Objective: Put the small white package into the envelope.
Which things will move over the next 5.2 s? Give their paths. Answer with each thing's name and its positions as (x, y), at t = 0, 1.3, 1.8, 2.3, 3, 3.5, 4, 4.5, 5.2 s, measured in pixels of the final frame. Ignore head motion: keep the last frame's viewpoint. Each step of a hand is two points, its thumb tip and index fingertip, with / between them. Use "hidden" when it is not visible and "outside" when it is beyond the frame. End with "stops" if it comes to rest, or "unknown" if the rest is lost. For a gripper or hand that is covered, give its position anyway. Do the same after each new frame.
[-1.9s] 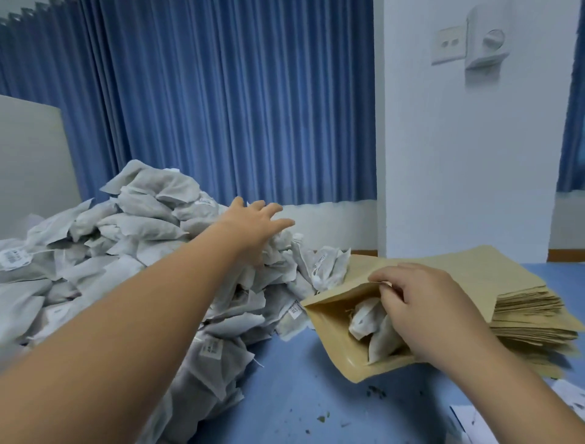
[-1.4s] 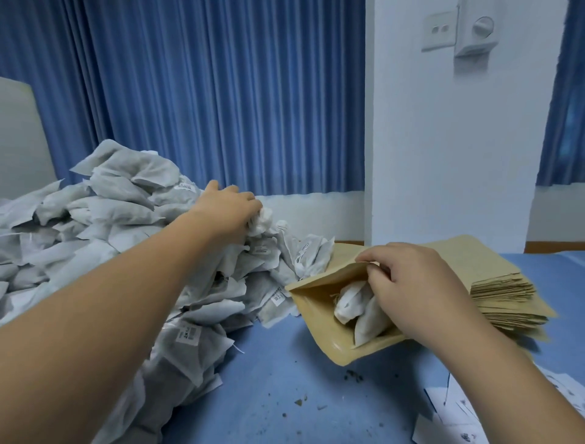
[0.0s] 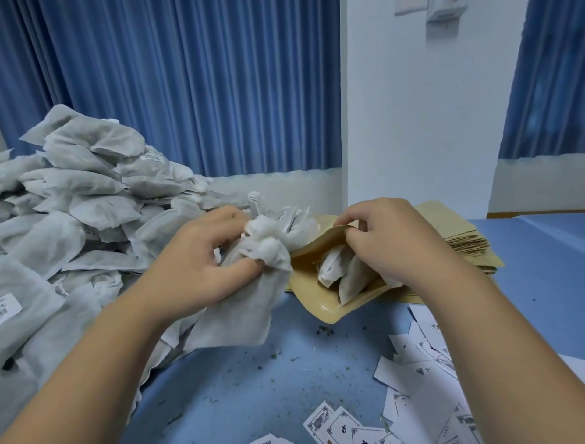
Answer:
kraft paper envelope: (338, 270) (301, 251) (306, 223) (306, 216) (326, 239) (300, 241) (316, 239) (336, 232) (365, 237)
large white sachet bundle: (251, 284) (328, 278) (282, 260) (295, 254) (315, 275) (309, 288) (310, 298) (302, 296) (350, 253)
left hand: (268, 254)/(264, 252) (311, 275)/(308, 283) (301, 290)/(300, 302) (293, 295)/(310, 288) (308, 277)/(293, 220) (304, 268)/(283, 240) (286, 261)/(304, 247) (294, 257)/(309, 239) (306, 252)/(322, 230)
right hand: (353, 229)/(330, 226) (318, 230)/(297, 230) (296, 225)/(275, 229) (305, 221)/(280, 220) (346, 214)/(323, 215) (321, 224)/(299, 226) (308, 246)/(286, 220) (303, 274)/(302, 249) (361, 317)/(321, 263)

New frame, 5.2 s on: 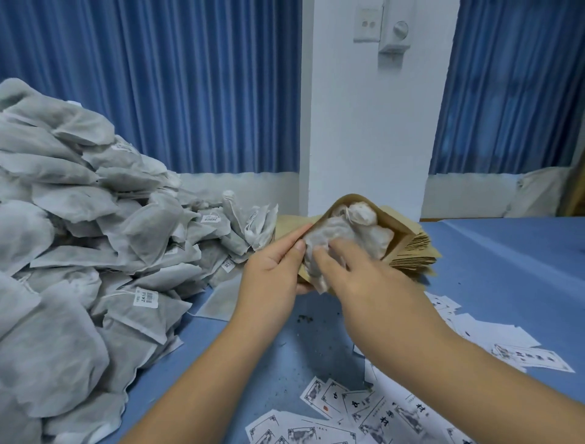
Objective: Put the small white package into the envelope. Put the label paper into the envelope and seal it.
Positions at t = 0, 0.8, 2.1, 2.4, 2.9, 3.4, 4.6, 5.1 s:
kraft paper envelope: (356, 229) (346, 229) (313, 258) (315, 260) (328, 249) (325, 238) (330, 262) (328, 263)
large white sachet bundle: (343, 243) hidden (329, 248) (331, 251) (341, 247) hidden hidden hidden
small white sachet: (221, 300) (221, 300) (240, 293) (264, 300) (326, 278) (347, 257) (347, 275) (345, 277)
left hand: (303, 243)/(320, 222) (322, 251)/(346, 233) (250, 310)/(229, 295) (260, 310)/(250, 304) (311, 277)/(291, 287) (329, 259)/(323, 258) (343, 405)/(343, 368) (346, 418)/(340, 374)
right hand: (354, 295)/(317, 252) (352, 273)/(340, 269) (360, 228)/(338, 214) (363, 235)/(339, 220) (369, 235)/(341, 219) (350, 232)/(333, 218) (369, 249)/(344, 236) (362, 248)/(343, 236)

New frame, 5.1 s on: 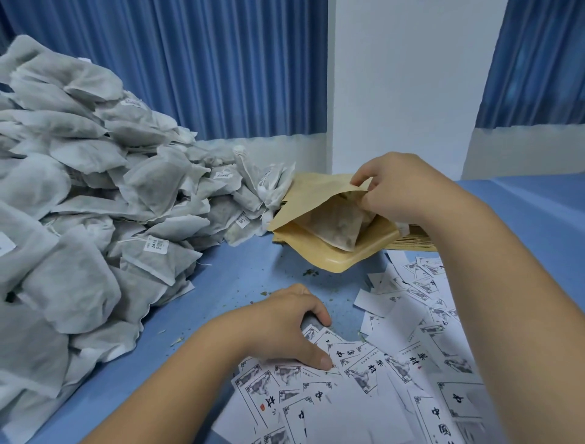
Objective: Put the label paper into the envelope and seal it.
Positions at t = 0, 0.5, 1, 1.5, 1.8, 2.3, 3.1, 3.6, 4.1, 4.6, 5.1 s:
kraft paper envelope: (327, 215) (327, 214) (328, 214) (329, 214) (330, 215) (332, 215) (330, 207) (333, 196) (325, 188) (313, 188) (263, 189)
printed paper label: (327, 341) (327, 341) (326, 340) (327, 340) (330, 338) (320, 306) (361, 250) (368, 230) (374, 214) hidden hidden
left hand: (334, 363)/(334, 324) (334, 360)/(324, 327) (336, 359)/(315, 339) (336, 355)/(312, 337) (330, 355)/(320, 339) (302, 285)/(303, 296) (339, 252)/(347, 249) (362, 226)/(364, 223) (369, 218)/(371, 227) (363, 213)/(349, 233) (322, 240)/(318, 239)
right hand: (365, 199)/(344, 186) (364, 198)/(342, 184) (367, 197)/(345, 188) (365, 195)/(344, 185) (367, 194)/(345, 185) (369, 194)/(347, 187) (368, 196)/(350, 186) (369, 191)/(352, 186) (372, 179)/(350, 177) (367, 174)/(344, 175) (347, 154)/(294, 135)

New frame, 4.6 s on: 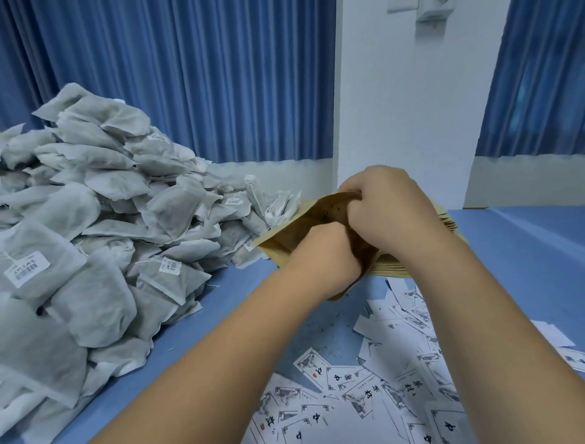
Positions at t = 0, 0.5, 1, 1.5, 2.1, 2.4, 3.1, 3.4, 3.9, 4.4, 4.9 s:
kraft paper envelope: (315, 220) (269, 224) (248, 369) (277, 372) (281, 364) (286, 353) (280, 365) (280, 362) (270, 375) (269, 373) (281, 369)
left hand: (361, 243)/(347, 262) (321, 270)/(317, 268) (331, 443)/(320, 411) (264, 404)/(288, 333) (214, 437)/(240, 438) (230, 427)/(250, 425) outside/(255, 422) outside/(239, 428) (168, 417)/(175, 412) (161, 425)/(170, 422) (215, 431)/(210, 439)
right hand: (363, 209)/(344, 208) (343, 197)/(298, 179) (317, 363)/(287, 340) (337, 406)/(278, 363) (311, 428)/(299, 418) (318, 425)/(312, 412) outside/(297, 430) outside outside (384, 435)/(364, 429) (354, 422)/(353, 430)

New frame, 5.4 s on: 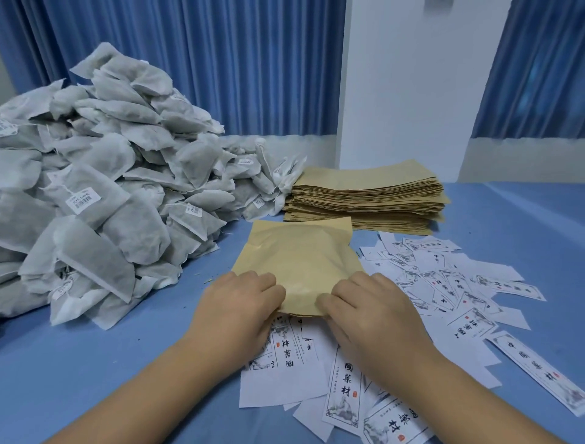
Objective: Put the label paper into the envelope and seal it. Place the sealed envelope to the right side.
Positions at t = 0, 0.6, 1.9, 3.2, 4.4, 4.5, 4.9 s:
kraft paper envelope: (297, 263) (304, 260) (387, 229) (491, 192) stops
kraft paper envelope: (366, 176) (366, 176) (366, 176) (366, 176) (329, 157) (325, 154) (298, 133)
left hand: (263, 322)/(263, 316) (298, 313)/(296, 314) (302, 232)/(315, 237) (424, 208)/(428, 211) (271, 235)/(281, 240) (274, 235)/(283, 238) (337, 232)/(337, 213)
right hand: (342, 307)/(333, 313) (335, 304)/(333, 311) (480, 311)/(419, 268) (526, 255)/(509, 255) (390, 193)/(390, 199) (393, 188)/(392, 197) (337, 172)/(342, 181)

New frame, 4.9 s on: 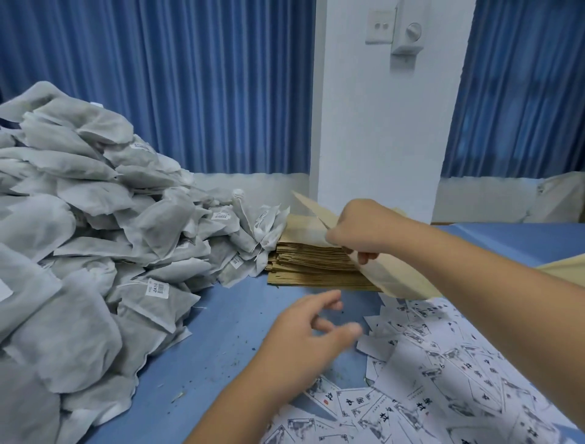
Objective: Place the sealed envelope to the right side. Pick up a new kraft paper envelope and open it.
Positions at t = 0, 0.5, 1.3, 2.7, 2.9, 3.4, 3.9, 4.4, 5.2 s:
kraft paper envelope: (375, 256) (320, 287) (327, 259) (350, 262) (345, 266) (345, 269) (346, 261) (339, 270) (339, 265)
left hand: (360, 327)/(348, 292) (301, 305)/(314, 295) (299, 275)/(302, 273) (295, 294)/(310, 291) (292, 300)/(310, 298) (287, 306)/(304, 292) (285, 302)/(298, 299) (288, 306)/(304, 295) (289, 312)/(303, 303)
right hand: (339, 237)/(347, 248) (278, 243)/(295, 262) (300, 296)/(293, 286) (290, 278)/(293, 285) (291, 281)/(296, 290) (294, 280)/(299, 288) (280, 286)/(288, 292) (279, 311)/(308, 301) (286, 289)/(310, 293)

